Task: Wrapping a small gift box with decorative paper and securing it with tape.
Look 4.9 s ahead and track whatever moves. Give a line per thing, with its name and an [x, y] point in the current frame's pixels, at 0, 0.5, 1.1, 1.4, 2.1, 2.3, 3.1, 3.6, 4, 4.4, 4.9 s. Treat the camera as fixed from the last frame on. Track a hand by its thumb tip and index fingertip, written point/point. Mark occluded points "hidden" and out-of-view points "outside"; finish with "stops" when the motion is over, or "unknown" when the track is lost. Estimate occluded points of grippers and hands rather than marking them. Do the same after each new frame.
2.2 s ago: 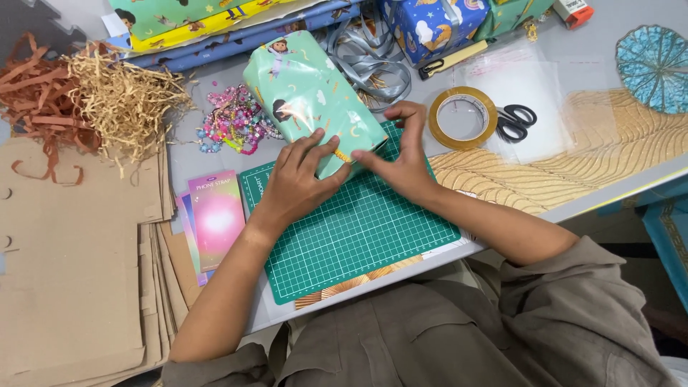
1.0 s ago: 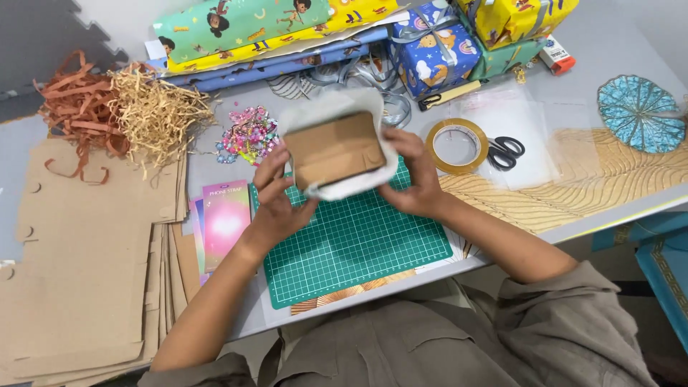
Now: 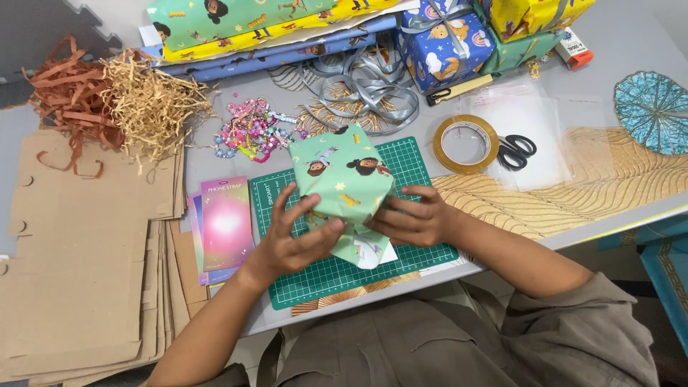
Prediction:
gift box in mint green wrapping paper: [343, 185] [345, 201] [342, 195] [342, 196] [343, 194] [342, 193] [342, 191] stops
left hand: [345, 239]/[349, 233] [349, 255]/[349, 254] [340, 235]/[355, 219] [356, 231]/[365, 214] [357, 227]/[364, 209] [358, 227]/[364, 205] [347, 234]/[371, 218] [354, 227]/[371, 216] [360, 227]/[373, 208] stops
right hand: [378, 238]/[369, 225] [399, 276]/[395, 263] [372, 233]/[361, 233] [387, 241]/[388, 253] [377, 265]/[367, 258] [359, 263]/[357, 248] [367, 263]/[357, 263] [374, 240]/[360, 237] [398, 270]/[400, 266] [388, 264]/[387, 257] [375, 262]/[361, 261]

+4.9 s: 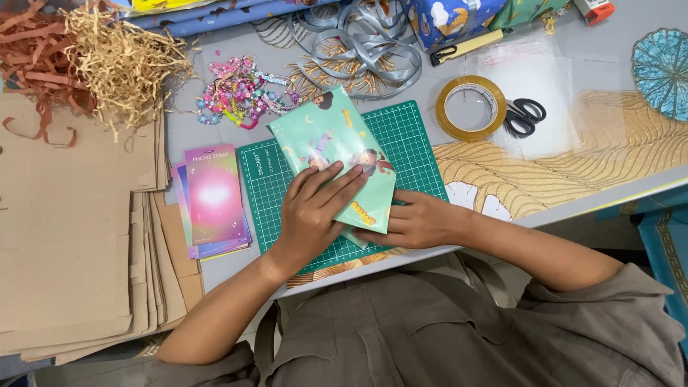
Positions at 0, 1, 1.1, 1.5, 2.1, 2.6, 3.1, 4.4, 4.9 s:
gift box in mint green wrapping paper: [332, 156] [329, 152] [329, 151] [330, 147] stops
left hand: [356, 196]/[368, 177] [350, 187]/[368, 171] [351, 189]/[366, 170] [348, 211]/[356, 167] [341, 200]/[357, 170] [336, 203]/[345, 166] [327, 228]/[323, 218] [323, 233]/[335, 221] [345, 241]/[345, 219]
right hand: [369, 235]/[356, 235] [380, 221]/[379, 219] [383, 221]/[381, 217] [382, 213]/[378, 207] [369, 197]/[358, 193] [357, 194]/[350, 192] [383, 207]/[390, 187] [372, 268]/[354, 231] [387, 213]/[383, 198]

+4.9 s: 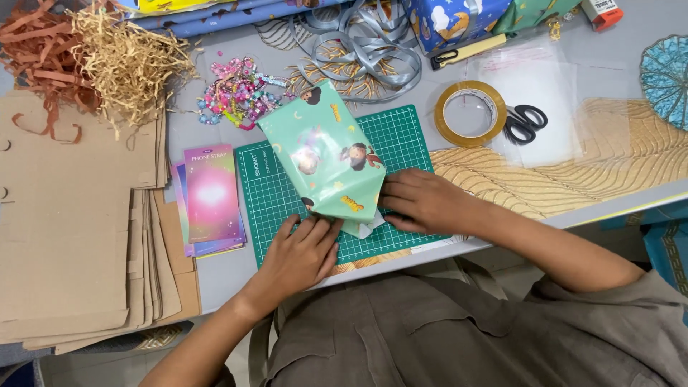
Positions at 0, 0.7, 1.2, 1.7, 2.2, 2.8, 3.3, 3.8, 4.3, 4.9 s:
gift box in mint green wrapping paper: [323, 151] [322, 151] [320, 149] [322, 146] [321, 150] [323, 154] [326, 147] [331, 146] [299, 172] [303, 173]
left hand: [338, 246]/[340, 224] [339, 222]/[341, 222] [344, 231]/[338, 217] [332, 199]/[341, 181] [330, 195]/[344, 188] [331, 204]/[358, 198] [343, 211]/[354, 209] [367, 247]/[377, 239] [321, 232]/[334, 228] [331, 234]/[328, 228]
right hand: [381, 219]/[378, 204] [378, 241]/[378, 213] [368, 208]/[372, 200] [366, 192]/[379, 191] [361, 221]/[364, 221] [382, 200]/[377, 197] [369, 200]/[377, 139] [369, 197]/[357, 146] [330, 231]/[324, 221] [337, 228]/[341, 223]

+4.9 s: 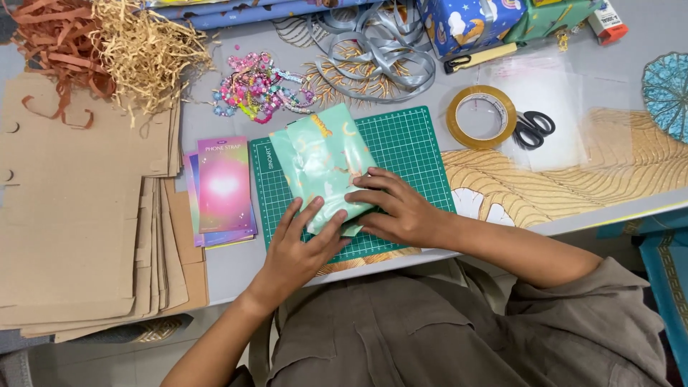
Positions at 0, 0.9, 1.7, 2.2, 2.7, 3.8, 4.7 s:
gift box in mint green wrapping paper: [324, 167] [324, 164] [342, 130] stops
roll of yellowish clear tape: [480, 117] [480, 117] [482, 117] [468, 120] [451, 183] [440, 193] [440, 193]
black-handled scissors: [527, 127] [527, 127] [527, 127] [527, 127] [527, 127] [513, 169] [447, 205]
left hand: [346, 230]/[343, 224] [348, 225]/[340, 227] [365, 207]/[352, 189] [407, 217]/[406, 179] [412, 198]/[414, 194] [398, 229]/[400, 226] [387, 232]/[389, 229]
right hand: [353, 224]/[357, 219] [354, 228]/[357, 221] [441, 141]/[453, 114] [467, 159]/[469, 147] [457, 223]/[456, 208] [501, 181]/[487, 155] [469, 201]/[448, 200]

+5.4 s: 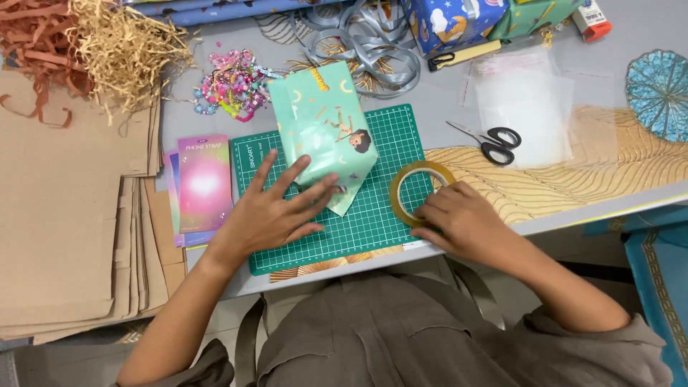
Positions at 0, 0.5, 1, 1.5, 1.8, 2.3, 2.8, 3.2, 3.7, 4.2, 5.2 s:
gift box in mint green wrapping paper: [324, 131] [323, 127] [321, 124] [319, 126] [321, 134] [308, 98] [320, 116] [321, 115] [320, 116] [323, 122] [326, 120]
roll of yellowish clear tape: [424, 193] [467, 118] [460, 118] stops
left hand: [327, 227]/[336, 189] [327, 218]/[330, 181] [328, 224]/[323, 186] [322, 224]/[332, 178] [301, 164]/[324, 139] [294, 97]/[297, 82] [295, 113]/[300, 100] [282, 132]/[309, 101] [267, 117]/[313, 112] [270, 122]/[314, 114] [291, 127]/[319, 113]
right hand: [413, 232]/[418, 217] [442, 142]/[458, 135] [342, 194]/[342, 189] [333, 170]/[344, 167] [330, 127]/[347, 126] [304, 90]/[315, 52] [307, 90]/[326, 82] [313, 92]/[319, 83] [308, 85]/[315, 67] [321, 105]/[313, 86] [322, 96]/[320, 85]

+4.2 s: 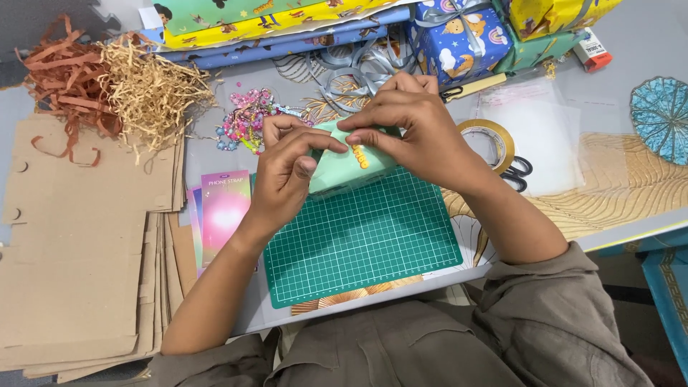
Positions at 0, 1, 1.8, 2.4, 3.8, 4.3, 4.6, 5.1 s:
gift box in mint green wrapping paper: [347, 157] [351, 155] [350, 158] [351, 160] [347, 146] [352, 144] [360, 168] [355, 172]
small piece of clear tape: hidden hidden hidden hidden hidden [401, 201] [367, 160] [351, 161]
left hand: [308, 165]/[342, 151] [326, 168]/[348, 151] [330, 176]/[347, 150] [334, 178]/[351, 148] [336, 179]/[342, 146] [379, 193]/[349, 157] [368, 205]/[360, 177] [361, 206]/[357, 179]
right hand: [349, 144]/[341, 126] [351, 135]/[349, 125] [349, 140]/[351, 137] [348, 139]/[348, 131] [370, 146]/[367, 160] [411, 199]/[411, 205] [373, 164]/[370, 154] [350, 163]/[354, 160]

